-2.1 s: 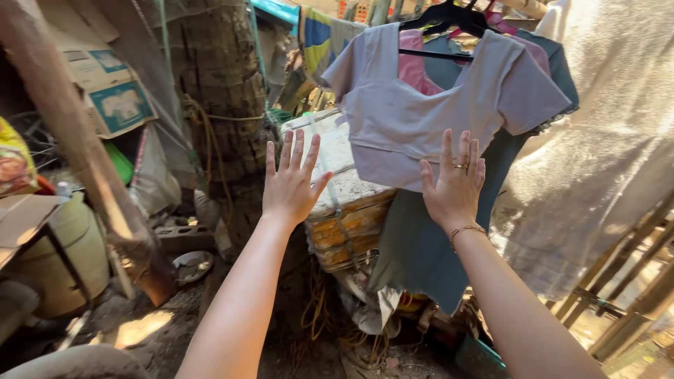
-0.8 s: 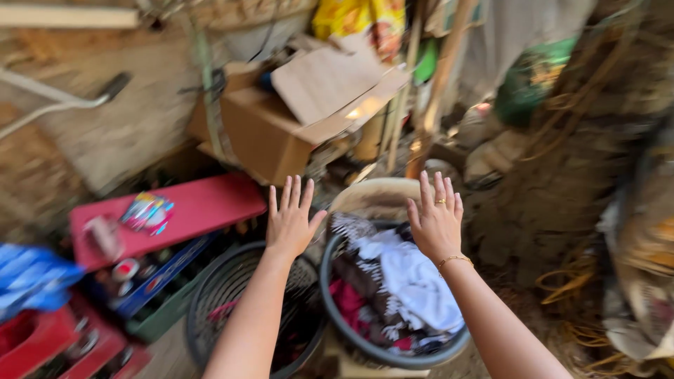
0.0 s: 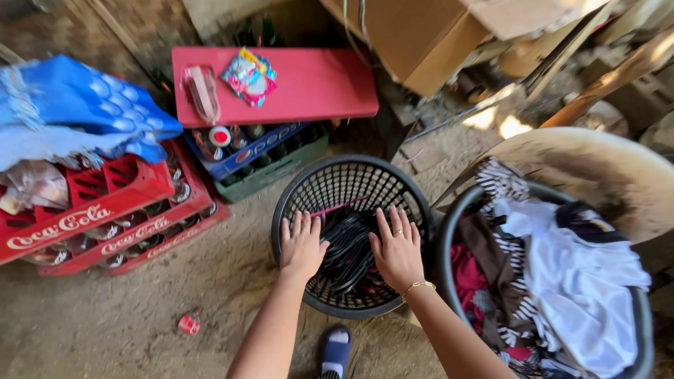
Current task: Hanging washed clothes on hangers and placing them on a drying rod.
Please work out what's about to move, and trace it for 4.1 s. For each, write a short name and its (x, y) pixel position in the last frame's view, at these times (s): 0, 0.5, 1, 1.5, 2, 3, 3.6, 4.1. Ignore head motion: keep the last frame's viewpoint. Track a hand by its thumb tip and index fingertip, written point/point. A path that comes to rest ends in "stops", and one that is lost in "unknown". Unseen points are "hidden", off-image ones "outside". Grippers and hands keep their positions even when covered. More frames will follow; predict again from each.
black plastic hanger: hidden hidden hidden (360, 230) (391, 223) (566, 319) (573, 319) (562, 309)
white T-shirt with black trim: (577, 282) (577, 282) (577, 282) (577, 282) (577, 282) (577, 282) (599, 294) (563, 310)
left hand: (329, 243)/(317, 219) (328, 248)/(323, 243) (367, 253)/(361, 257) (350, 233)/(343, 224) (381, 216)/(378, 192) (510, 278)/(536, 251) (552, 320)/(520, 311) (527, 297)/(503, 269)
right hand: (370, 235)/(378, 210) (359, 247)/(366, 229) (365, 221)/(370, 228) (369, 242)/(375, 222) (459, 249)/(448, 223) (591, 331)/(595, 305) (589, 325)/(589, 305) (580, 313)/(580, 287)

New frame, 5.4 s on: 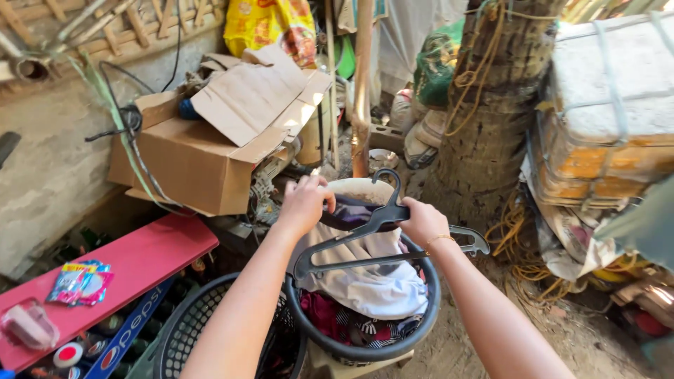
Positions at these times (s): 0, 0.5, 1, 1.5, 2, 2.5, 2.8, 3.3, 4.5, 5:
black plastic hanger: (388, 226) (426, 214) (422, 202) (416, 178) (416, 151) (372, 154) (359, 159) (400, 162) (438, 150) (478, 141)
white T-shirt with black trim: (363, 263) (383, 254) (374, 266) (387, 234) (385, 223) (369, 221) (365, 224) (380, 227) (419, 231) (447, 228)
left hand: (322, 202)/(328, 212) (345, 192)/(361, 182) (337, 206)/(341, 185) (410, 168)/(407, 154) (400, 148)/(388, 151) (350, 149)/(338, 153) (337, 160)/(324, 166) (381, 162)/(368, 159) (422, 150)/(411, 145) (460, 130)/(459, 120)
right hand: (398, 222)/(398, 207) (431, 222)/(443, 203) (440, 198)/(438, 198) (418, 183)/(417, 185) (420, 197)/(417, 197) (439, 202)/(434, 195) (447, 197)/(442, 189) (420, 174)/(419, 159) (460, 152)/(462, 146) (503, 139)/(500, 132)

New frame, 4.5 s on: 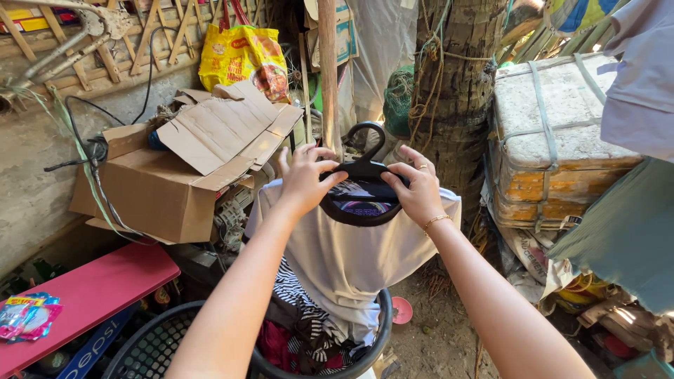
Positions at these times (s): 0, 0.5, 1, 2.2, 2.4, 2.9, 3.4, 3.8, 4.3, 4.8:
black plastic hanger: (364, 174) (400, 164) (443, 148) (600, 110) (628, 103) outside outside outside outside outside
white T-shirt with black trim: (350, 251) (375, 247) (405, 231) (535, 194) (569, 193) (638, 164) outside outside outside outside
left hand: (347, 173)/(341, 170) (379, 155)/(379, 146) (422, 139)/(424, 132) (575, 107)/(574, 106) (600, 101)/(598, 100) (663, 75)/(656, 76) outside outside outside outside
right hand: (384, 175)/(387, 169) (419, 162)/(418, 156) (460, 151)/(458, 141) (616, 122)/(617, 120) (645, 115)/(645, 111) outside outside outside outside outside

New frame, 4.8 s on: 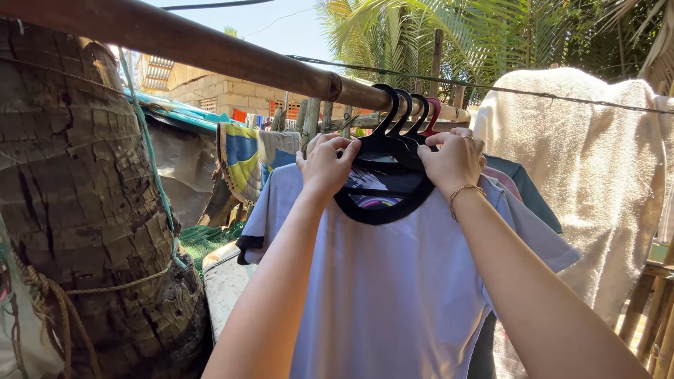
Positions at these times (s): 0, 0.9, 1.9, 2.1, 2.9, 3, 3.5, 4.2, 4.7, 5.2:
white T-shirt with black trim: (390, 279) (385, 278) (381, 281) (382, 279) (382, 283) (381, 284) (383, 279) (384, 288) (376, 288) (383, 291)
left hand: (359, 141)/(355, 149) (330, 143)/(332, 147) (331, 146)/(330, 153) (334, 145)/(332, 154) (276, 158)/(272, 168) (274, 160)/(270, 170) (290, 144)/(285, 147) (250, 185)/(253, 183) (280, 182)/(275, 182) (277, 181)/(280, 185)
right hand: (423, 149)/(427, 145) (455, 151)/(449, 149) (456, 150)/(457, 152) (457, 151)/(458, 152) (505, 168)/(505, 175) (503, 162)/(507, 171) (517, 161)/(514, 163) (534, 221)/(539, 213) (521, 245)/(518, 261) (503, 231)/(512, 248)

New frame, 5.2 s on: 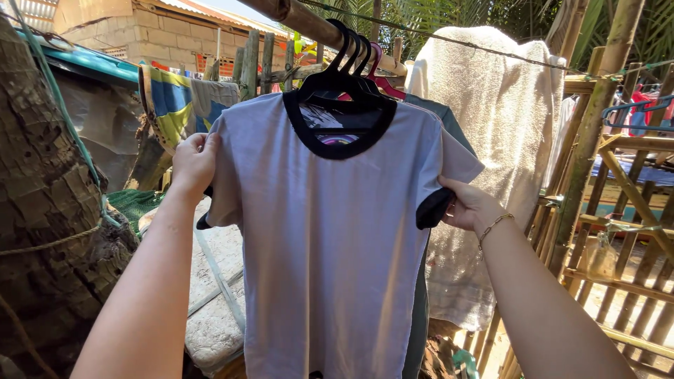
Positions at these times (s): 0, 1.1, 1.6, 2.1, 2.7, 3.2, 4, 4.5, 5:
white T-shirt with black trim: (332, 237) (323, 243) (325, 238) (329, 238) (327, 249) (320, 241) (321, 243) (324, 240) (327, 219)
left hand: (215, 133)/(218, 138) (241, 185)/(232, 179) (239, 233)/(235, 237) (217, 212)/(216, 216) (230, 278)/(226, 280) (224, 301)/(226, 302) (201, 308)/(205, 307) (212, 304)/(211, 312) (220, 285)/(215, 294)
right hand: (435, 176)/(442, 190) (418, 191)/(421, 182) (410, 230)/(419, 233) (431, 221)/(438, 221) (419, 257)/(423, 260) (406, 282)/(411, 278) (405, 299)/(406, 302) (422, 282)/(422, 284) (419, 280)/(418, 277)

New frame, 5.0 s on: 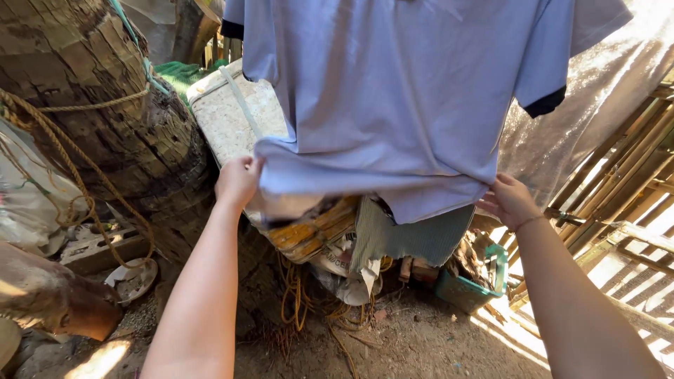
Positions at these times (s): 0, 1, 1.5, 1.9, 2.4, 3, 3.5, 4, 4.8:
white T-shirt with black trim: (384, 95) (377, 134) (375, 131) (381, 124) (396, 176) (396, 176) (396, 176) (396, 176) hidden
left hand: (269, 160)/(264, 169) (272, 147)/(273, 148) (270, 157)/(261, 157) (280, 174)/(278, 167) (305, 224)/(273, 178) outside/(199, 332) outside unknown
right hand: (482, 175)/(481, 171) (491, 148)/(489, 150) (473, 157)/(487, 149) (458, 171)/(476, 160) (451, 224)/(485, 185) (429, 341)/(468, 274) outside/(251, 356) outside unknown

